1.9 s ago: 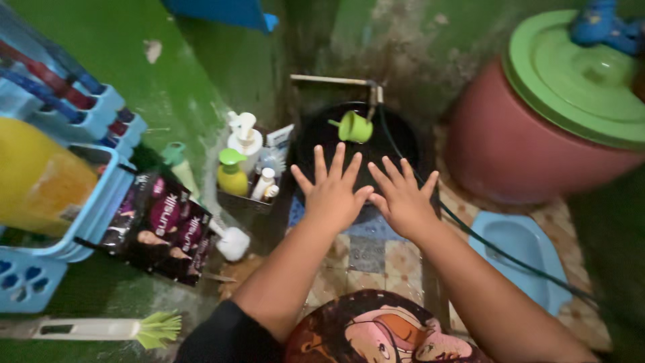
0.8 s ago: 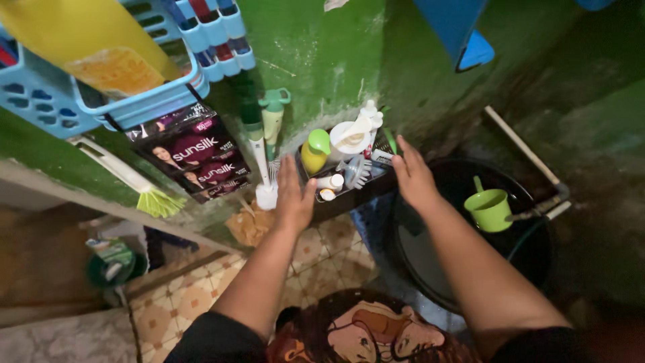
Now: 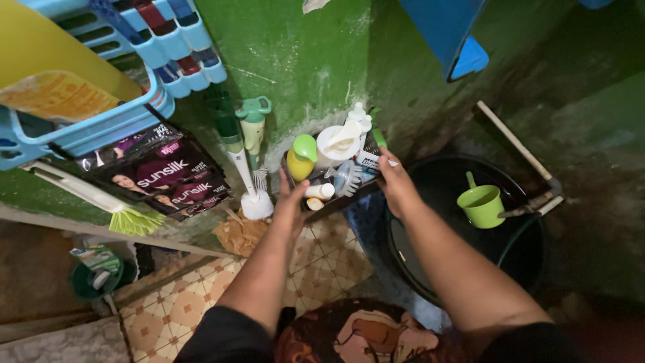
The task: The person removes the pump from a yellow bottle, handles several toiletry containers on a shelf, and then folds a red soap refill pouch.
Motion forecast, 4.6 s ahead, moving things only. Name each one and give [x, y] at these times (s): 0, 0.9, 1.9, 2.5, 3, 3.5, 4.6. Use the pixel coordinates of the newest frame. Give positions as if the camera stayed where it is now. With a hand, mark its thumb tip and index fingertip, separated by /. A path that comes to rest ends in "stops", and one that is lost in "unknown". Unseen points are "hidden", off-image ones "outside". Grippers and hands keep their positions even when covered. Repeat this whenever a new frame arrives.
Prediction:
dark gray toiletry basket: [337, 178] [484, 239] outside outside outside outside outside
yellow bottle: [299, 163] [428, 187] outside outside outside outside outside
green pump with tube: [304, 148] [447, 170] outside outside outside outside outside
left hand: [307, 182]/[280, 169] [415, 210]/[393, 180] outside outside outside outside outside
right hand: [383, 157]/[380, 149] [529, 235]/[527, 220] outside outside outside unknown

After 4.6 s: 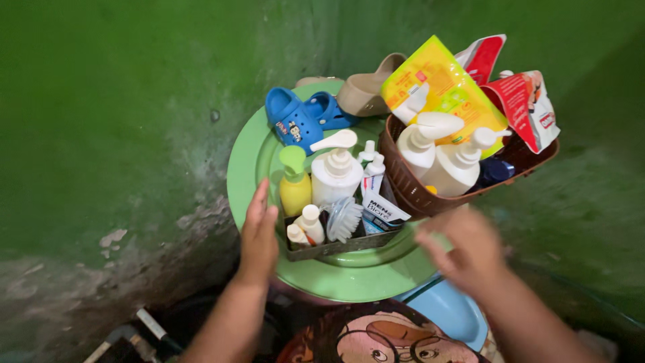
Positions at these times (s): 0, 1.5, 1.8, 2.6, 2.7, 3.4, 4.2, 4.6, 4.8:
dark gray toiletry basket: [340, 220] [331, 191] [326, 181] [323, 189] stops
yellow bottle: [295, 193] [287, 164] [279, 157] [275, 156] [275, 156] [279, 154] [276, 143] [319, 186] [358, 210]
green pump with tube: [292, 163] [282, 142] [273, 134] [264, 133] [264, 133] [271, 130] [261, 121] [303, 109] [381, 179]
red and white refill pouch: [524, 109] [524, 109] [524, 109] [512, 90] [520, 92] [526, 105] [524, 119] stops
left hand: [272, 208]/[265, 181] [301, 174]/[276, 147] [294, 165]/[269, 136] [276, 154]/[240, 120] [276, 155]/[234, 121] [293, 165]/[266, 132] [290, 148]/[249, 99] [322, 178]/[303, 119] [368, 219]/[353, 170]
right hand: [416, 236]/[424, 228] [360, 231]/[346, 204] [360, 209]/[351, 185] [495, 133]/[518, 85] [489, 134]/[518, 78] [496, 153]/[514, 99] [375, 190]/[365, 165] [386, 193]/[375, 161] [373, 215]/[368, 177]

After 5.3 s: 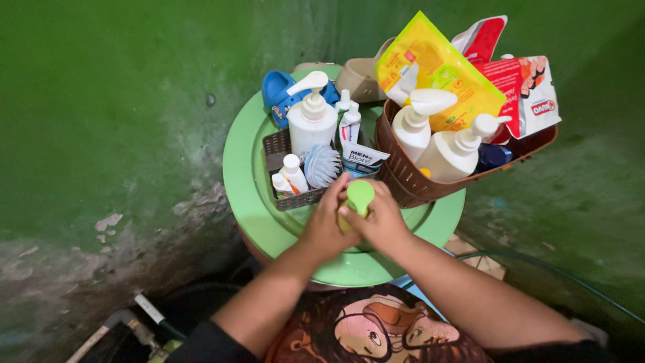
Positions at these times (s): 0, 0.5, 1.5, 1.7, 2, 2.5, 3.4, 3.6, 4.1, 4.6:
yellow bottle: [348, 219] [346, 232] [351, 224] [357, 219] [354, 217] [357, 211] [359, 214] [355, 214] [359, 216] [354, 213]
green pump with tube: [360, 196] [357, 220] [377, 217] [383, 211] [375, 206] [399, 207] [474, 201] [494, 196] [492, 224] [468, 267]
left hand: [359, 231]/[342, 175] [360, 254]/[363, 213] [361, 244]/[359, 201] [367, 238]/[362, 193] [362, 233]/[359, 191] [364, 230]/[364, 184] [362, 230]/[363, 188] [362, 231]/[360, 187] [365, 233]/[365, 189] [362, 230]/[357, 185]
right hand: [344, 212]/[346, 194] [353, 236]/[341, 215] [358, 232]/[364, 200] [361, 235]/[372, 194] [372, 227]/[375, 183] [387, 221]/[384, 190] [466, 215]/[468, 187] [490, 210]/[492, 183] [473, 242]/[488, 211] [455, 276]/[460, 257]

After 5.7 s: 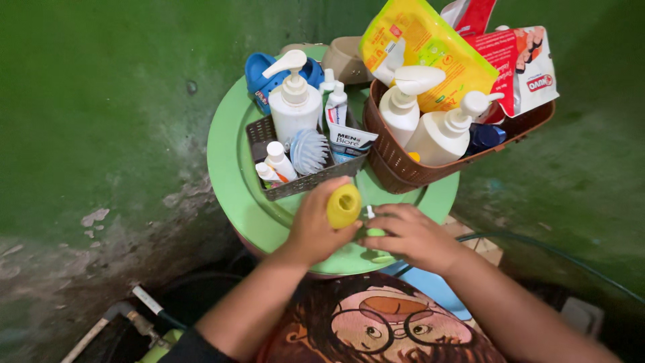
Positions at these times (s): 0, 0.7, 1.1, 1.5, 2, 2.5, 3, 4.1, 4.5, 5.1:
yellow bottle: [343, 208] [347, 206] [353, 208] [356, 209] [347, 224] stops
yellow refill pouch: [424, 51] [424, 51] [424, 51] [432, 34] outside [365, 79] [386, 103] [398, 128] [390, 130] [397, 142]
left hand: [358, 223]/[344, 179] [361, 225]/[341, 179] [364, 227]/[348, 177] [361, 218]/[346, 170] [371, 150]/[345, 90] [347, 117]/[320, 93] [359, 119]/[340, 124] [398, 167]/[382, 122] [404, 162]/[379, 103] [406, 169]/[390, 124]
right hand: [390, 246]/[365, 243] [403, 235]/[372, 225] [470, 71]/[477, 40] [469, 27]/[479, 16] outside [386, 133]/[381, 101] [405, 120]/[407, 71] [417, 87]/[426, 17] [408, 66]/[400, 57] [442, 54]/[414, 63]

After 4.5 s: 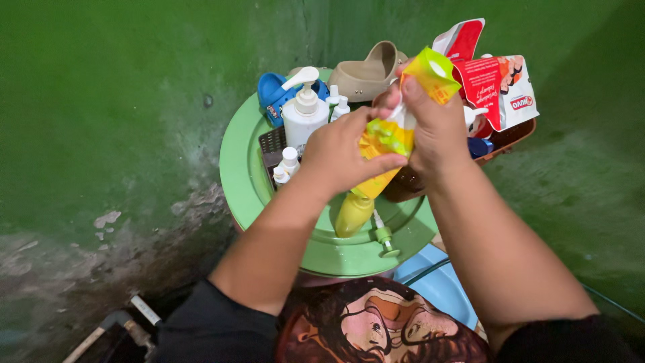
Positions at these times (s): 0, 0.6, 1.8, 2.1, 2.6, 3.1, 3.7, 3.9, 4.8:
yellow refill pouch: [398, 123] [404, 134] [407, 141] [409, 145] [410, 145] [411, 146] [403, 136] stops
left hand: [405, 163]/[383, 113] [407, 170]/[392, 132] [385, 169]/[388, 146] [387, 171]/[394, 148] [393, 172]/[395, 149] [394, 174]/[397, 151] [389, 169]/[390, 148] stops
right hand: [410, 79]/[403, 73] [438, 70]/[414, 78] [434, 103]/[412, 108] [439, 107]/[416, 115] [444, 104]/[417, 115] [446, 106]/[416, 117] [431, 86]/[406, 96] [430, 85]/[405, 95] [430, 70]/[403, 89]

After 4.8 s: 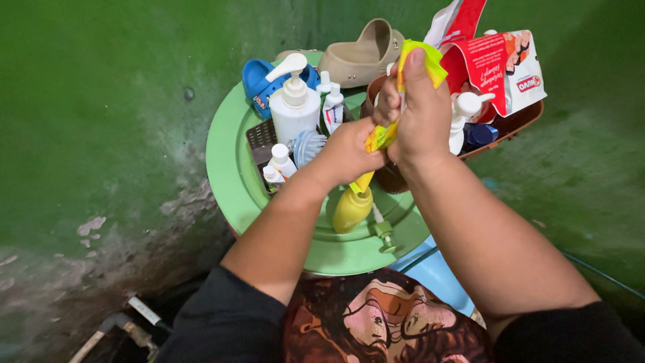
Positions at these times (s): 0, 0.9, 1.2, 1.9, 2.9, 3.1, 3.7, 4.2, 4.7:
yellow refill pouch: [395, 119] [390, 129] [404, 111] [392, 141] [393, 147] [393, 148] [393, 150] [395, 154] [397, 157]
right hand: [425, 50]/[396, 72] [419, 65]/[398, 108] [391, 93]/[427, 35] [448, 62]/[411, 92] [454, 70]/[416, 105] [456, 71]/[418, 106] [459, 80]/[418, 111] [472, 85]/[425, 117] [470, 92]/[426, 122]

